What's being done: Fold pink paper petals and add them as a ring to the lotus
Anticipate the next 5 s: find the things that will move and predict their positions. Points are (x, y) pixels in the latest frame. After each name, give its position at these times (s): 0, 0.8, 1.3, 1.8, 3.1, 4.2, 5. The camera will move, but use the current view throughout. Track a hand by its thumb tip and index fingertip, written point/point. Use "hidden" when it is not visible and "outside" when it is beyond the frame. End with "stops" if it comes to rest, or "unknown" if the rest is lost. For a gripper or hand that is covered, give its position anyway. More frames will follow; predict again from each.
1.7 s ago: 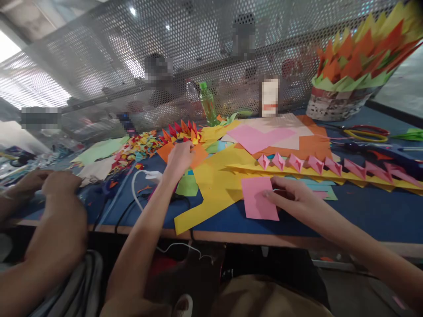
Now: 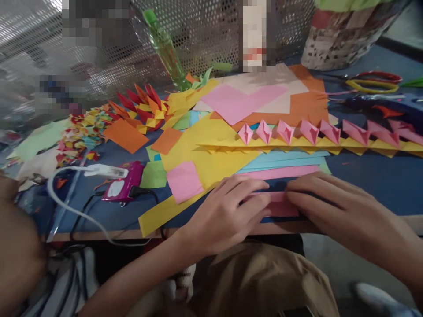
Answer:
pink paper petal piece: (276, 203) (276, 206) (278, 205) (270, 206) (261, 187) (260, 183) (275, 201)
left hand: (265, 210)/(269, 202) (263, 218)/(268, 212) (263, 219)/(270, 211) (244, 213)/(253, 204) (259, 213)/(263, 202) (259, 196)/(261, 194) (268, 197)/(280, 184)
right hand: (301, 208)/(288, 207) (299, 222)/(285, 211) (298, 218)/(288, 213) (303, 214)/(291, 206) (297, 218)/(277, 206) (298, 223)/(275, 207) (294, 241)/(286, 217)

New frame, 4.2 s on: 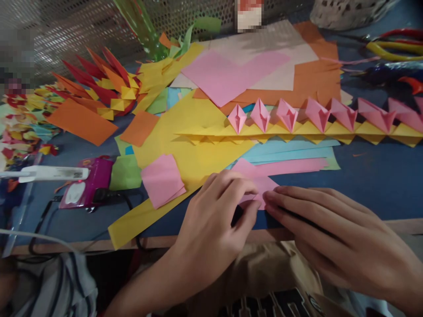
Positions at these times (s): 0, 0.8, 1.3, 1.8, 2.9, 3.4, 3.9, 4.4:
pink paper petal piece: (254, 182) (271, 206) (265, 217) (263, 219) (261, 195) (271, 206) (269, 204) (262, 202)
left hand: (253, 199)/(255, 197) (263, 203)/(279, 185) (269, 184)/(271, 187) (263, 204)/(269, 198) (239, 231)/(246, 210) (270, 243)/(262, 216) (270, 240)/(270, 228) (262, 242)/(268, 234)
right hand: (296, 228)/(270, 211) (293, 255)/(284, 225) (285, 222)/(283, 217) (286, 220)/(281, 212) (285, 225)/(279, 208) (314, 218)/(290, 211) (312, 225)/(287, 217) (299, 233)/(279, 221)

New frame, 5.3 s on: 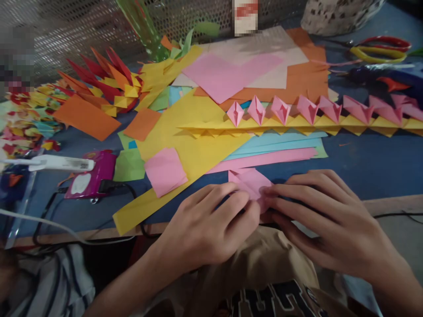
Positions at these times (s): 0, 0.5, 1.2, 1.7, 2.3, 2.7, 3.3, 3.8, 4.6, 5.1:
pink paper petal piece: (252, 186) (254, 185) (256, 184) (252, 184) (251, 185) (250, 185) (262, 201) (259, 208) (259, 212) (252, 207)
left hand: (249, 212)/(254, 206) (248, 201)/(249, 201) (247, 196)/(249, 198) (248, 222)/(255, 210) (245, 219)/(254, 205) (250, 227)/(250, 207) (256, 185)/(270, 175) (258, 182)/(266, 188) (257, 200)/(253, 202) (248, 217)/(263, 192)
right hand: (280, 213)/(269, 205) (280, 217)/(271, 210) (280, 217)/(266, 210) (280, 218)/(266, 209) (279, 219)/(266, 212) (271, 219)/(266, 207) (275, 208)/(280, 204) (281, 208)/(275, 205) (283, 211)/(272, 205) (274, 205)/(269, 200)

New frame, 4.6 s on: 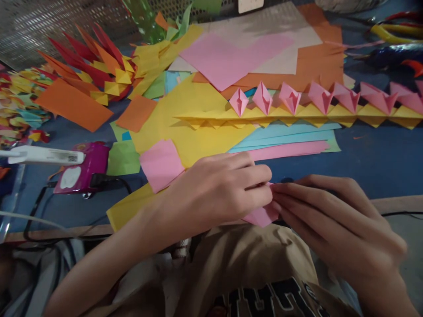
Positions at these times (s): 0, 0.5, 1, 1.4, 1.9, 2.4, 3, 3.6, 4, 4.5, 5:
pink paper petal piece: (263, 210) (256, 205) (259, 197) (259, 189) (260, 182) (261, 180) (261, 179) (271, 177) (274, 173) (273, 168) (272, 172)
left hand: (263, 197)/(257, 199) (251, 215)/(269, 189) (260, 227)/(260, 217) (266, 223)/(275, 213) (255, 215)/(266, 206) (258, 210)/(268, 201) (267, 226)/(276, 207) (272, 195)/(275, 192) (267, 192)/(277, 183) (266, 190)/(272, 181) (266, 192)/(273, 187)
right hand: (288, 208)/(277, 203) (280, 203)/(275, 197) (285, 201)/(276, 194) (292, 210)/(279, 203) (294, 215)/(280, 204) (302, 215)/(287, 208) (301, 213)/(285, 203) (300, 213)/(288, 204) (300, 214)/(286, 204) (298, 211)/(284, 203) (297, 215)/(284, 205)

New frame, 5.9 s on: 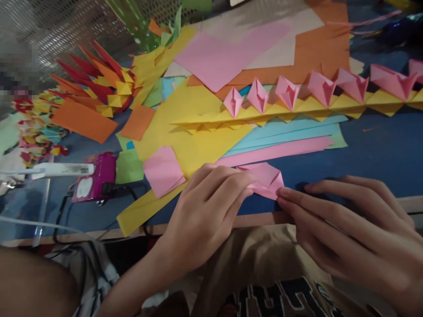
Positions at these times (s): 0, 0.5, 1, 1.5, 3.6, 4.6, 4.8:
pink paper petal piece: (262, 180) (263, 180) (260, 180) (269, 186) (279, 197) (267, 197) (272, 196)
left hand: (243, 191)/(257, 185) (241, 184)/(252, 183) (265, 227)/(272, 204) (271, 200)/(270, 178) (265, 212)/(277, 195) (255, 191)/(258, 180) (255, 194)/(252, 186)
right hand: (298, 217)/(283, 205) (297, 219)/(285, 205) (298, 215)/(285, 203) (294, 213)/(284, 205) (307, 215)/(296, 209) unknown

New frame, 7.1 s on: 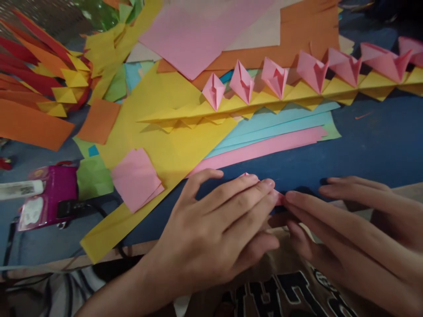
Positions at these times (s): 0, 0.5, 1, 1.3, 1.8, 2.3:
pink paper petal piece: (277, 197) (275, 197) (262, 190) (252, 195) (247, 188) (248, 190)
left hand: (265, 228)/(276, 195) (264, 227)/(270, 198) (265, 237)/(261, 220) (229, 224)/(239, 216) (248, 224)/(252, 212) (251, 232)/(259, 217)
right hand: (294, 214)/(293, 212) (281, 213)/(282, 202) (311, 209)/(294, 206) (296, 206)/(272, 198) (289, 218)/(274, 216) (285, 221)/(275, 221)

